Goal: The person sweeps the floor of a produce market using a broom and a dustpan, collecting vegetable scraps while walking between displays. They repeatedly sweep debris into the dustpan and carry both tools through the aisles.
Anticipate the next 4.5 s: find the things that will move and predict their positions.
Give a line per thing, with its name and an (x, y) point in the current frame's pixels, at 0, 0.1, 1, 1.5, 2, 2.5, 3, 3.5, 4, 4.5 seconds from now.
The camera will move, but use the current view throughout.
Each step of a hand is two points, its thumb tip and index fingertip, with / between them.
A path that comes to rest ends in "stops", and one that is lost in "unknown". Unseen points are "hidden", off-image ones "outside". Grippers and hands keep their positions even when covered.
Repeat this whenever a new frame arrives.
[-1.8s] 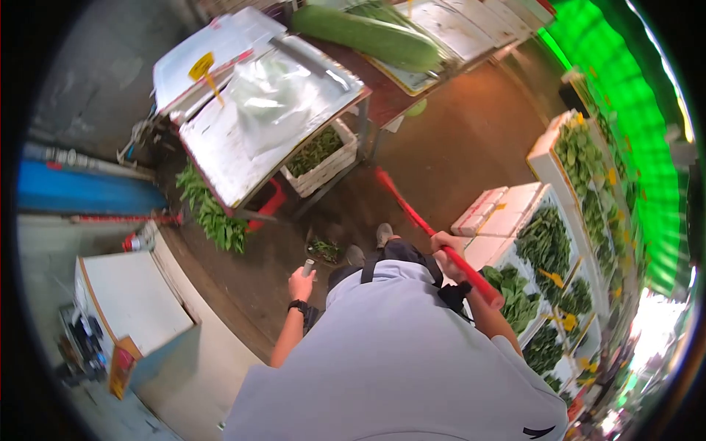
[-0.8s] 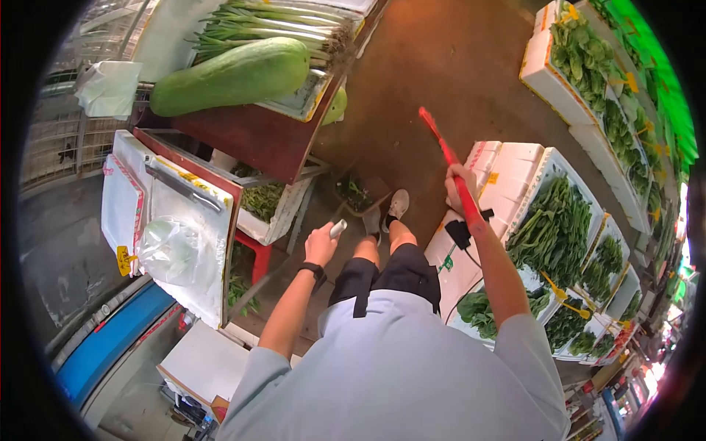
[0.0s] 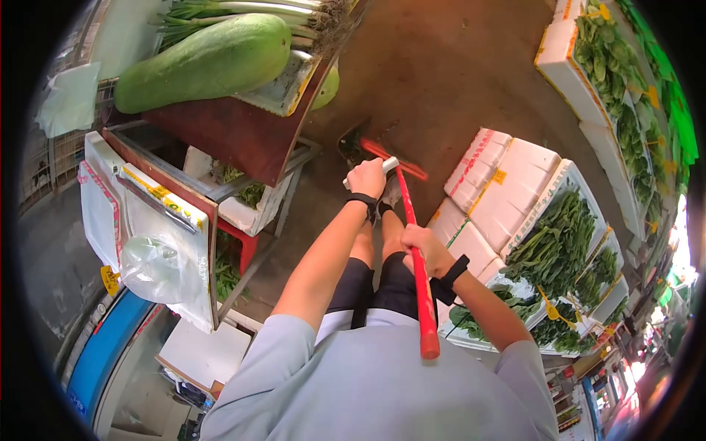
red broom: (411, 226) (420, 227) (415, 231) (409, 226) (427, 276) (500, 314) (591, 238) (635, 141) (617, 47) (577, 5)
dark long-handled dustpan: (359, 147) (361, 147) (358, 150) (360, 160) (357, 178) (358, 212) (451, 133) (507, 29) outside outside
left hand: (379, 172)/(377, 170) (374, 178)/(371, 175) (366, 186)/(360, 183) (364, 192)/(356, 189) (344, 221)/(336, 218) (326, 237)/(321, 234) (401, 144)/(388, 138) (470, 24)/(453, 20) outside outside
right hand: (410, 260)/(415, 250) (418, 269)/(423, 259) (407, 271)/(415, 264) (394, 252)/(398, 244) (417, 313)/(425, 308) (499, 338)/(502, 339) (588, 252)/(589, 257) (632, 146)/(634, 151) (616, 45)/(616, 50) (569, 4)/(572, 8)

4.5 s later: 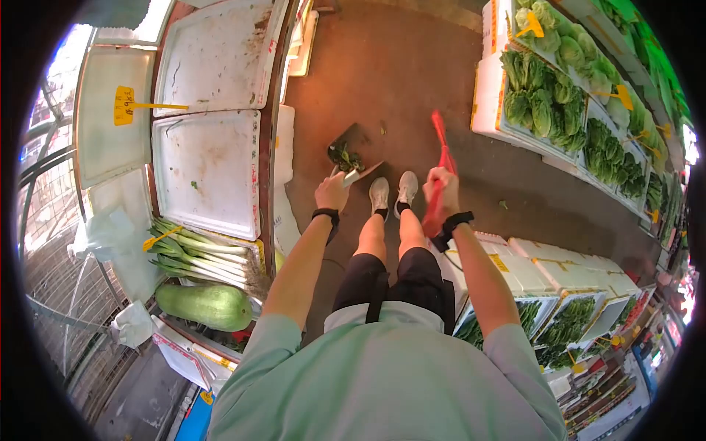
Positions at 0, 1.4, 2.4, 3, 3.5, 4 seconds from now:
red broom: (442, 171) (389, 208) (400, 235) (516, 323) (571, 298) (588, 244)
dark long-handled dustpan: (353, 152) (344, 150) (345, 172) (396, 208) (458, 174) (516, 151)
left hand: (348, 182)/(342, 181) (348, 180)/(339, 181) (330, 210)/(323, 210) (357, 214)/(346, 207) (400, 176)/(394, 166) (478, 138)/(467, 121)
right hand: (426, 184)/(432, 188) (390, 247)/(395, 237) (404, 293)/(410, 284) (514, 331)/(510, 332) (571, 297)/(568, 299) (587, 243)/(585, 246)

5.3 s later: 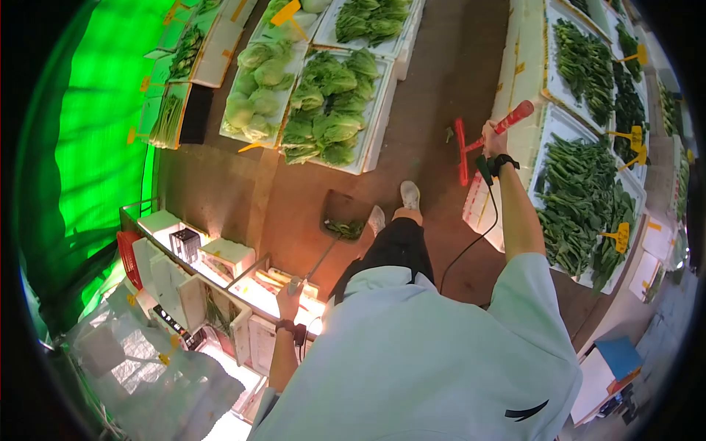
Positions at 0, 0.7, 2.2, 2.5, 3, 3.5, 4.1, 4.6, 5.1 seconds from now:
red broom: (483, 140) (474, 251) (444, 269) (390, 256) (398, 232) (341, 257) (318, 260) (279, 278) (334, 307)
dark long-handled dustpan: (345, 215) (330, 250) (356, 233) (331, 219) (308, 208) (280, 221) (278, 225) (278, 233) (278, 240)
left hand: (302, 285)/(297, 285) (299, 286)/(294, 285) (292, 265)/(287, 265) (295, 249)/(290, 247) (278, 245)/(275, 241) (263, 248)/(262, 246) (269, 254)/(268, 251) (270, 250)/(267, 250) (261, 262)/(260, 259)
right hand: (483, 126)/(487, 134) (495, 244)/(492, 257) (429, 270)/(432, 274) (383, 266)/(384, 269) (392, 239)/(393, 242) (340, 275)/(341, 274) (309, 265)/(313, 266) (275, 295)/(278, 291) (334, 320)/(335, 323)

